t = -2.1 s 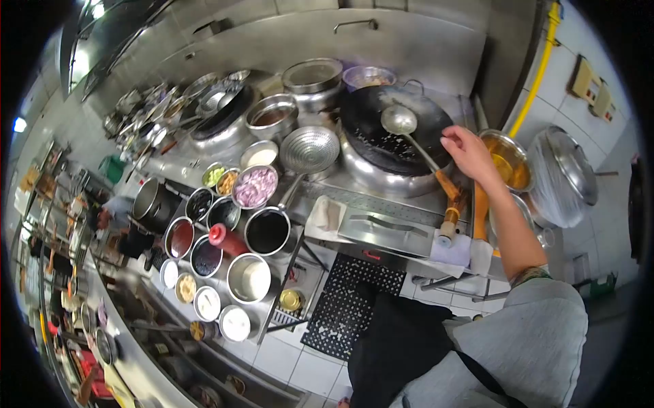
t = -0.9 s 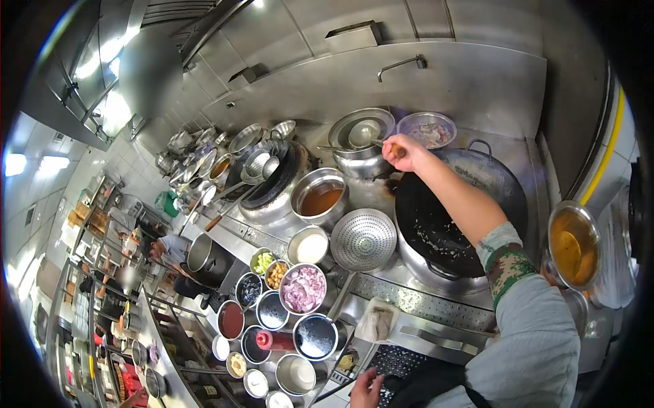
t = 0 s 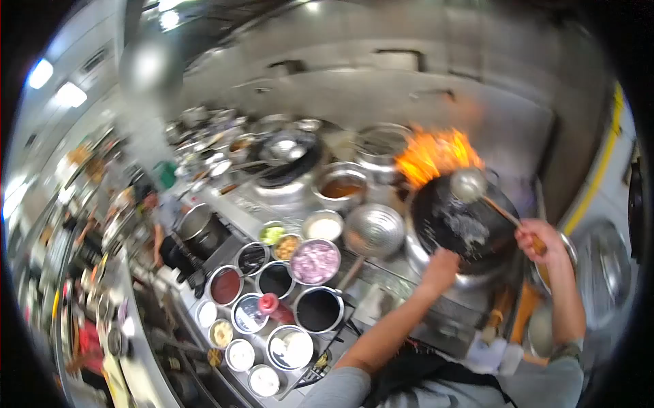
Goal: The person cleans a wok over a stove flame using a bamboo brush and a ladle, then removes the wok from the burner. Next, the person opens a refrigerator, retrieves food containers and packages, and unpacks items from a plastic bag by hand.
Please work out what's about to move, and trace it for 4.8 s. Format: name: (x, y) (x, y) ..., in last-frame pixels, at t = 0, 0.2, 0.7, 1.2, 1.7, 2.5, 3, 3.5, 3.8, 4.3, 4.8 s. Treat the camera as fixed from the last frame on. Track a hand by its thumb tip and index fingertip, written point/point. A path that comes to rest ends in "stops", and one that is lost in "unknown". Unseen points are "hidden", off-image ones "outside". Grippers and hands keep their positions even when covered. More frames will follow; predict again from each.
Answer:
metal ladle with wooden handle: (504, 212) (511, 212) (440, 146) (408, 144) (459, 169) (454, 267) (436, 241) (445, 235) (442, 233) (438, 231) (449, 217)
bamboo wok brush: (497, 314) (497, 314) (497, 314) hidden hidden hidden (497, 310) (509, 324) (525, 262) (473, 223) (482, 226)
left hand: (454, 268)/(453, 262) (465, 266)/(465, 261) (464, 278)/(467, 256) (336, 392)/(325, 387) (353, 354)/(348, 340) (423, 277)/(440, 269) (422, 250)/(412, 248) (424, 247)/(422, 239) (426, 241)/(418, 239) (427, 238)/(419, 235) (440, 217)/(434, 219)
right hand: (523, 228)/(525, 234) (528, 240)/(525, 226) (451, 171)/(447, 167) (416, 142)/(419, 143) (480, 161)/(473, 158) (475, 276)/(463, 276) (478, 335)/(499, 317) (527, 347)/(520, 336) (536, 294)/(538, 276) (489, 240)/(486, 235) (502, 243)/(501, 243)

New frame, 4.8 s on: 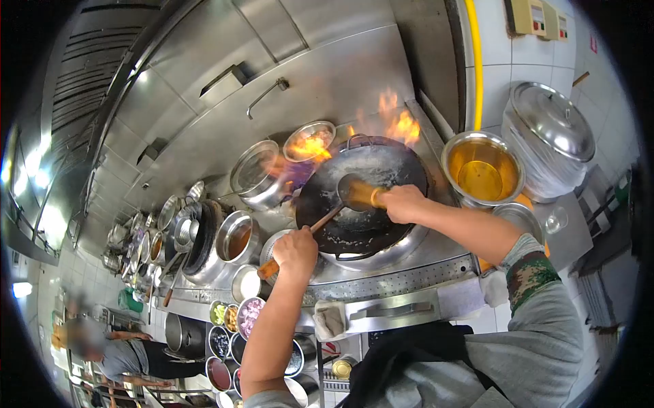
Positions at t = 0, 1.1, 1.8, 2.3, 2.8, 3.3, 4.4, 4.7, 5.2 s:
metal ladle with wooden handle: (321, 222) (329, 244) (313, 220) (315, 214) (312, 218) (311, 229) (342, 227) (368, 212) (463, 201)
bamboo wok brush: (372, 196) (402, 171) (389, 160) (390, 188) (391, 157) (390, 161) (390, 158) (447, 166) (384, 161)
left hand: (305, 235)/(304, 238) (305, 289)/(298, 283) (300, 282)/(292, 283) (301, 268)/(293, 266) (309, 274)/(300, 272) (294, 287)/(286, 288) (333, 276)/(340, 279) (386, 269)/(381, 266) (489, 217)/(474, 219)
right hand: (395, 208)/(395, 206) (413, 182)/(409, 166) (413, 182)/(410, 164) (421, 200)/(407, 174) (419, 189)/(413, 164) (413, 178)/(407, 155) (414, 195)/(411, 168) (475, 193)/(474, 179) (426, 178)/(416, 154)

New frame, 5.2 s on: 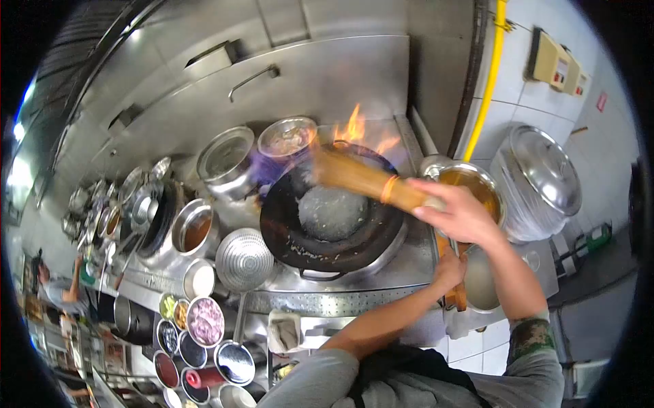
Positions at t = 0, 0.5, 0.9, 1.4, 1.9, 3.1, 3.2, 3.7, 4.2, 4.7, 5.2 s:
metal ladle with wooden handle: (441, 233) (462, 191) stops
bamboo wok brush: (376, 184) (346, 208) (335, 193) (307, 221) (351, 202) (335, 227) (343, 226) (375, 237) (356, 196) (308, 207) (363, 231)
left hand: (465, 253)/(449, 252) (346, 312)/(336, 298) (346, 282)/(335, 281) (347, 278)/(336, 277) (350, 275)/(339, 277) (350, 274)/(340, 276) (347, 275)/(337, 276) (346, 277)/(336, 275) (327, 299)/(314, 281) (283, 328)/(269, 322) (290, 328)/(277, 325)
right hand: (419, 212)/(414, 183) (370, 210)/(368, 209) (357, 200)/(359, 196) (335, 230)/(328, 213) (376, 199)/(369, 198) (366, 241)/(358, 223) (375, 231)/(367, 214) (412, 234)/(399, 217) (380, 202)/(377, 197) (336, 221)/(333, 207) (396, 238)/(383, 222)

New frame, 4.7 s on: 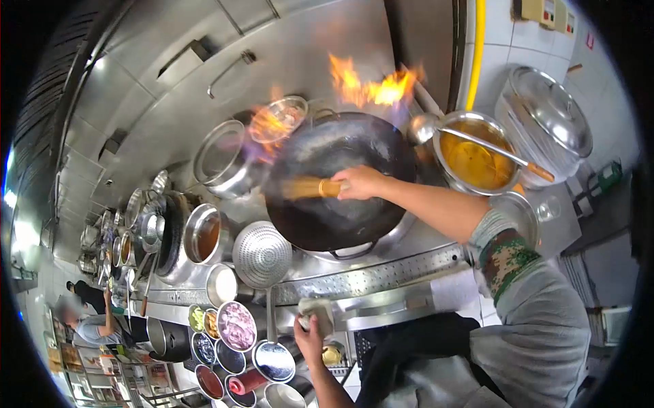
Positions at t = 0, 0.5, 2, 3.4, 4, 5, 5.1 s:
black wok: (341, 184) (341, 184) (341, 184) (336, 183) (331, 197) (202, 163) (199, 156)
bamboo wok brush: (315, 188) (378, 204) (354, 156) (373, 200) (417, 136) (458, 258) (457, 266)
folded grey-white cloth: (316, 314) (314, 314) (353, 273) (355, 258) (356, 281) (224, 193) (219, 183)
left hand: (314, 318)/(300, 314) (321, 316)/(308, 315) (319, 273)/(341, 266) (345, 247)/(356, 244) (347, 279)/(353, 271) (214, 187)/(215, 184) (211, 177)/(208, 179)
right hand: (347, 197)/(340, 182) (415, 205)/(398, 190) (371, 166)/(368, 153) (402, 205)/(396, 190) (448, 154)/(444, 136) (482, 297)/(488, 275) (477, 303)/(483, 283)

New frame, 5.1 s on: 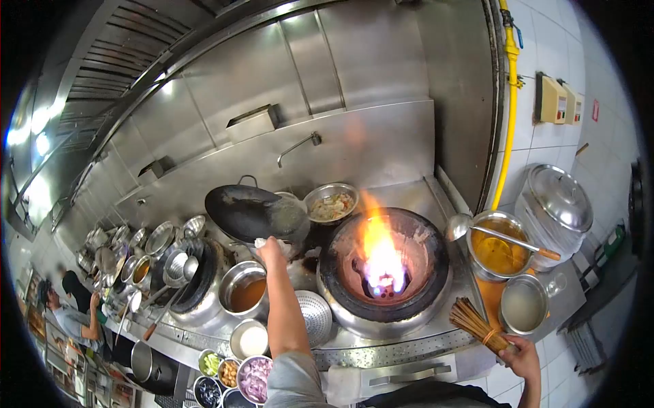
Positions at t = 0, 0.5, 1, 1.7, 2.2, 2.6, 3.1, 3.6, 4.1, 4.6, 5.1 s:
black wok: (257, 215) (275, 170) (319, 228) (386, 269) stops
bamboo wok brush: (483, 330) (479, 327) (473, 328) (469, 321) (469, 321) (469, 321) hidden hidden hidden hidden hidden
folded grey-white cloth: (274, 246) (285, 197) (313, 274) (385, 327) (341, 375) (340, 380) (341, 389) stops
left hand: (273, 238)/(267, 239) (291, 200)/(277, 200) (304, 259)/(312, 259) (381, 318)/(388, 318) (347, 378)/(330, 377) (351, 387)/(323, 384) outside outside outside unknown
right hand: (500, 356)/(504, 341) (493, 356)/(500, 341) (477, 346)/(482, 333) (418, 406)/(404, 395) outside outside outside/(388, 394) (398, 396)/(397, 390) outside unknown

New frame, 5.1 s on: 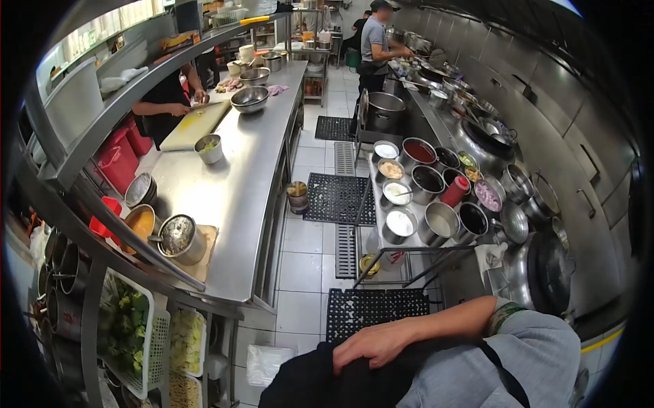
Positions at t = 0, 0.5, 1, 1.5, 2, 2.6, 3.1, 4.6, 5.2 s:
left hand: (260, 351)/(259, 343) (270, 359)/(263, 342) (371, 262)/(370, 253) (352, 207)/(337, 217) (309, 158)/(301, 173) (316, 120)/(313, 129) (322, 96)/(320, 103) (335, 54)/(333, 61) (334, 49)/(332, 54)
right hand: (372, 366)/(339, 372) (364, 351)/(336, 350) (353, 296)/(354, 294) (340, 228)/(336, 233) (299, 176)/(309, 182) (309, 129)/(305, 134) (314, 109)/(312, 114) (332, 57)/(334, 60) (333, 48)/(334, 51)

